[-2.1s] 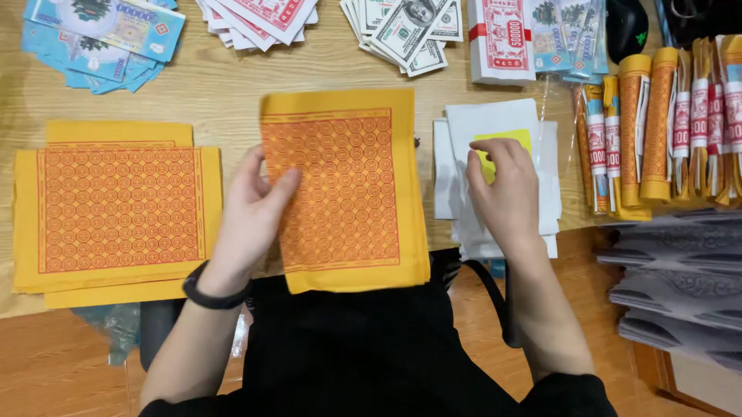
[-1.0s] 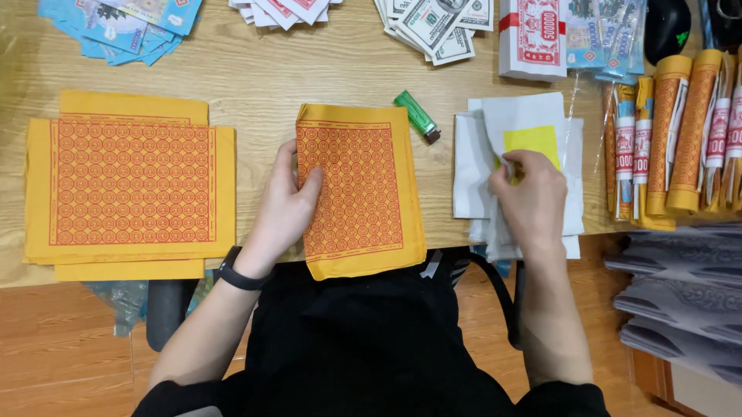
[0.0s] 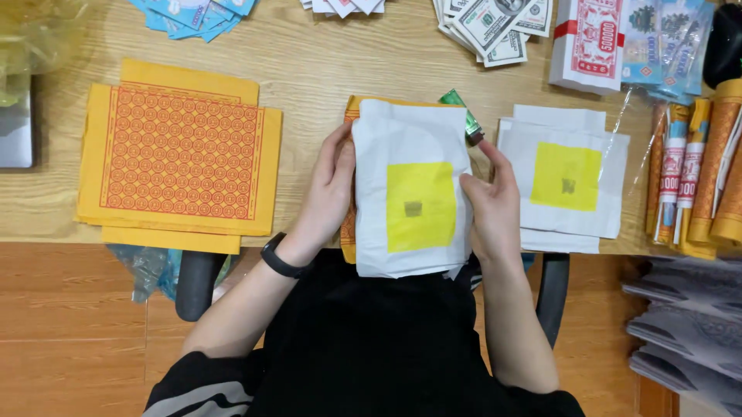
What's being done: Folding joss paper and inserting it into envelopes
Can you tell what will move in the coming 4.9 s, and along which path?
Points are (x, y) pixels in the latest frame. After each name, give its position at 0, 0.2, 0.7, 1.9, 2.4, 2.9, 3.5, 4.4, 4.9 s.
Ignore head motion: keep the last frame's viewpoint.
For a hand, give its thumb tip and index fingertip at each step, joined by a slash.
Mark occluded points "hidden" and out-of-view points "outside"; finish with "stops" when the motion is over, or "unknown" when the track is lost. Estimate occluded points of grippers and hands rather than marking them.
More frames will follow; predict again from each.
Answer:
orange patterned joss paper: (349, 191) (349, 184) (349, 178) (343, 175) (333, 178) (342, 183) (358, 184) (333, 158) (473, 188)
white joss paper with yellow square: (415, 197) (406, 197) (407, 195) (404, 173) (393, 188) (401, 202) (419, 216) (443, 176) (476, 232)
left hand: (349, 144)/(350, 121) (352, 149)/(342, 120) (362, 146)/(363, 115) (397, 269)/(427, 221) (380, 244)/(399, 230) (384, 254)/(402, 229) (373, 254)/(399, 239) (390, 176)/(389, 163) (376, 198)/(393, 170)
right hand: (461, 177)/(481, 142) (455, 179)/(463, 150) (445, 169)/(464, 141) (434, 188)/(442, 172) (470, 176)/(465, 165) (398, 134)/(413, 126) (449, 180)/(439, 176) (497, 175)/(490, 141) (542, 191)/(527, 169)

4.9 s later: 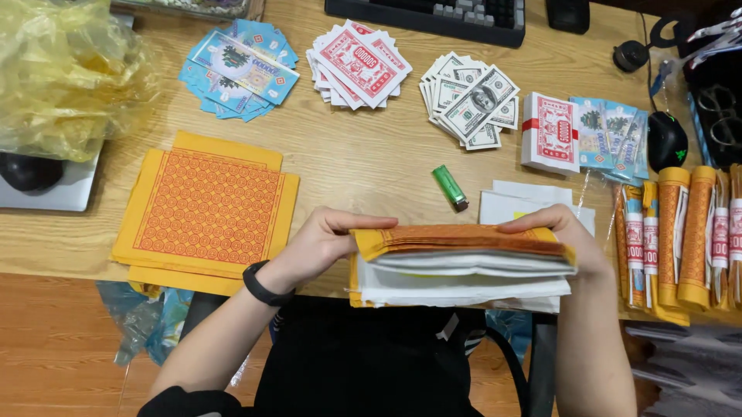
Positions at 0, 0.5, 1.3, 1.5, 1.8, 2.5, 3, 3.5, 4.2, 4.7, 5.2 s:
orange patterned joss paper: (458, 240) (460, 295) (377, 197) (378, 193) (379, 190) (367, 169) (297, 164) (172, 179) (206, 139) (260, 142) (257, 135)
white joss paper with yellow square: (461, 278) (503, 310) (415, 187) (417, 185) (416, 183) hidden hidden (209, 160) (241, 125) (282, 128) (276, 127)
imitation hundred-dollar bill: (479, 103) (479, 103) (476, 101) (471, 107) (471, 112) (408, 174) (317, 167) (201, 187) (235, 154) (267, 169) (262, 164)
blue imitation banknote: (246, 67) (246, 67) (246, 67) (246, 67) (246, 67) (246, 67) (246, 67) (214, 70) (258, 98) hidden hidden
left hand: (375, 244)/(390, 220) (457, 275)/(477, 273) (389, 199)/(394, 192) (389, 198)/(394, 192) (391, 192)/(393, 182) (367, 149)/(382, 144) (293, 163)/(293, 148) (163, 182)/(163, 165) (199, 150)/(193, 125) (249, 156)/(248, 130) (243, 151)/(244, 131)
right hand: (518, 246)/(505, 227) (485, 219)/(450, 195) (496, 96)/(475, 93) (484, 115)/(461, 90) (482, 120)/(470, 90) (414, 163)/(409, 146) (321, 120)/(320, 119) (223, 91)/(217, 61) (266, 103)/(254, 105) (293, 106)/(277, 100) (355, 83)/(339, 42)

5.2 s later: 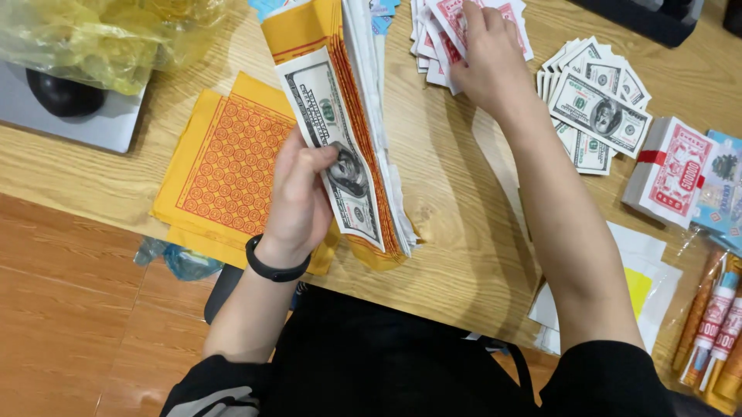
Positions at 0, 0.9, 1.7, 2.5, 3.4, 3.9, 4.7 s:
orange patterned joss paper: (351, 133) (468, 209) (491, 216) (498, 241) (402, 221) (485, 379) (283, 295)
white joss paper with yellow square: (377, 127) hidden hidden (533, 160) (413, 171) (383, 216) (327, 300)
imitation hundred-dollar bill: (336, 151) (477, 207) (503, 225) (496, 259) (396, 247) hidden hidden
red and white imitation banknote: (475, 25) (511, 201) (519, 212) (488, 256) (394, 264) hidden hidden
left hand: (332, 152)/(335, 122) (452, 207)/(464, 173) (500, 224)/(485, 179) (500, 268)/(494, 222) (400, 255)/(400, 234) (444, 387)/(452, 350) (254, 289)/(261, 292)
right hand: (470, 66)/(467, 5) (516, 259)/(485, 223) (532, 295)/(540, 250) (512, 257)/(527, 240) (700, 212)/(669, 211) (443, 91)/(426, 103) outside

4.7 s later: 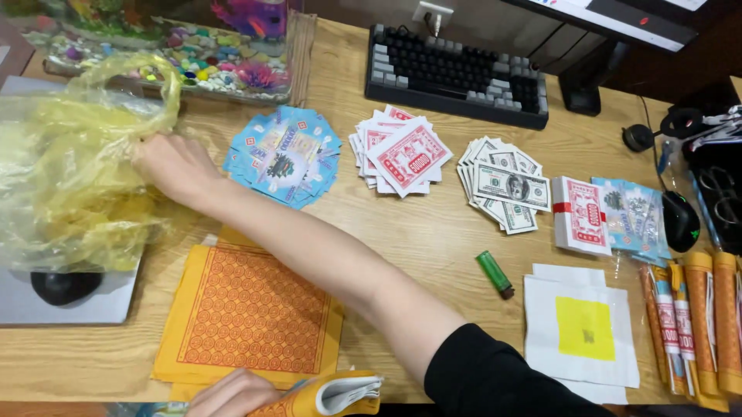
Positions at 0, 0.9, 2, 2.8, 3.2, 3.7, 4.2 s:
orange patterned joss paper: (307, 401) (388, 398) (527, 369) (566, 303) (530, 298) (594, 296) (588, 283)
white joss paper with yellow square: (348, 394) (394, 400) (559, 320) (580, 290) (532, 289) (662, 271) (656, 209)
imitation hundred-dollar bill: hidden hidden (522, 385) hidden hidden (580, 317) (584, 299)
red and white imitation banknote: hidden (405, 361) (529, 394) (572, 333) (561, 304) (560, 329) (584, 311)
left hand: (281, 402)/(285, 405) outside/(381, 365) (543, 389)/(539, 369) (575, 382)/(562, 363) (547, 340)/(546, 352) (549, 319)/(545, 315) (555, 314)/(542, 274)
right hand: (147, 166)/(151, 168) (395, 329)/(383, 326) (556, 363)/(537, 354) (570, 333)/(600, 348) (545, 313)/(560, 313) (567, 303)/(603, 281) (594, 316)/(579, 304)

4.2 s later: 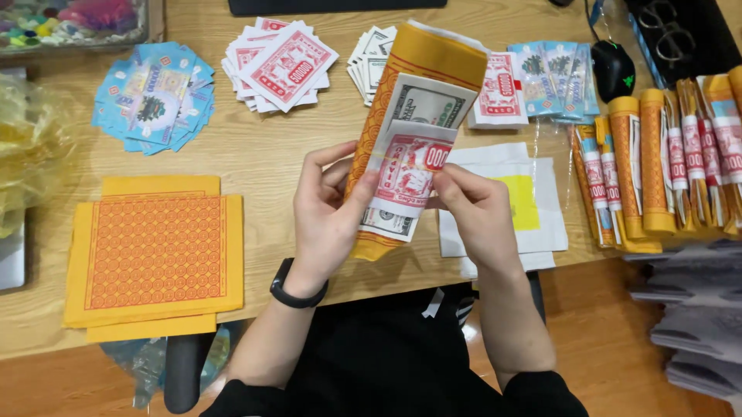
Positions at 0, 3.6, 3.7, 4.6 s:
orange patterned joss paper: (155, 258) (170, 252) (165, 250) (338, 225)
left hand: (373, 176)/(352, 139) (194, 220)/(185, 198) (189, 220)/(179, 207) (309, 193)/(314, 189)

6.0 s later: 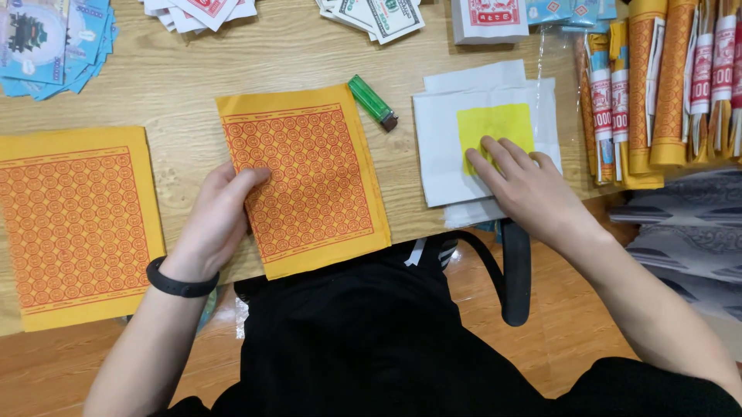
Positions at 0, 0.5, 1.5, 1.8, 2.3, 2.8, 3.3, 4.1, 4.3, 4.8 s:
orange patterned joss paper: (305, 181) (304, 177) (304, 268) (302, 93) (355, 192) (363, 158) (411, 274) (288, 175) (253, 166) (248, 157)
white joss paper with yellow square: (490, 141) (553, 91) (311, 178) (313, 193) (362, 232) (360, 214) (349, 193) (329, 158) (301, 150) (294, 145)
left hand: (271, 168)/(276, 156) (254, 150)/(260, 144) (240, 140)/(260, 131) (284, 193)/(287, 161) (285, 248)/(299, 208) (295, 234)/(303, 203) (362, 241)/(386, 205) (287, 160)/(292, 145) (249, 162)/(260, 143) (239, 151)/(255, 131)
right hand: (503, 189)/(470, 151) (598, 114)/(601, 110) (344, 159)/(344, 110) (345, 177)/(365, 75) (443, 189)/(390, 186) (458, 205)/(431, 178) (447, 206)/(426, 220) (284, 137)/(294, 67) (294, 32)/(281, 16) outside

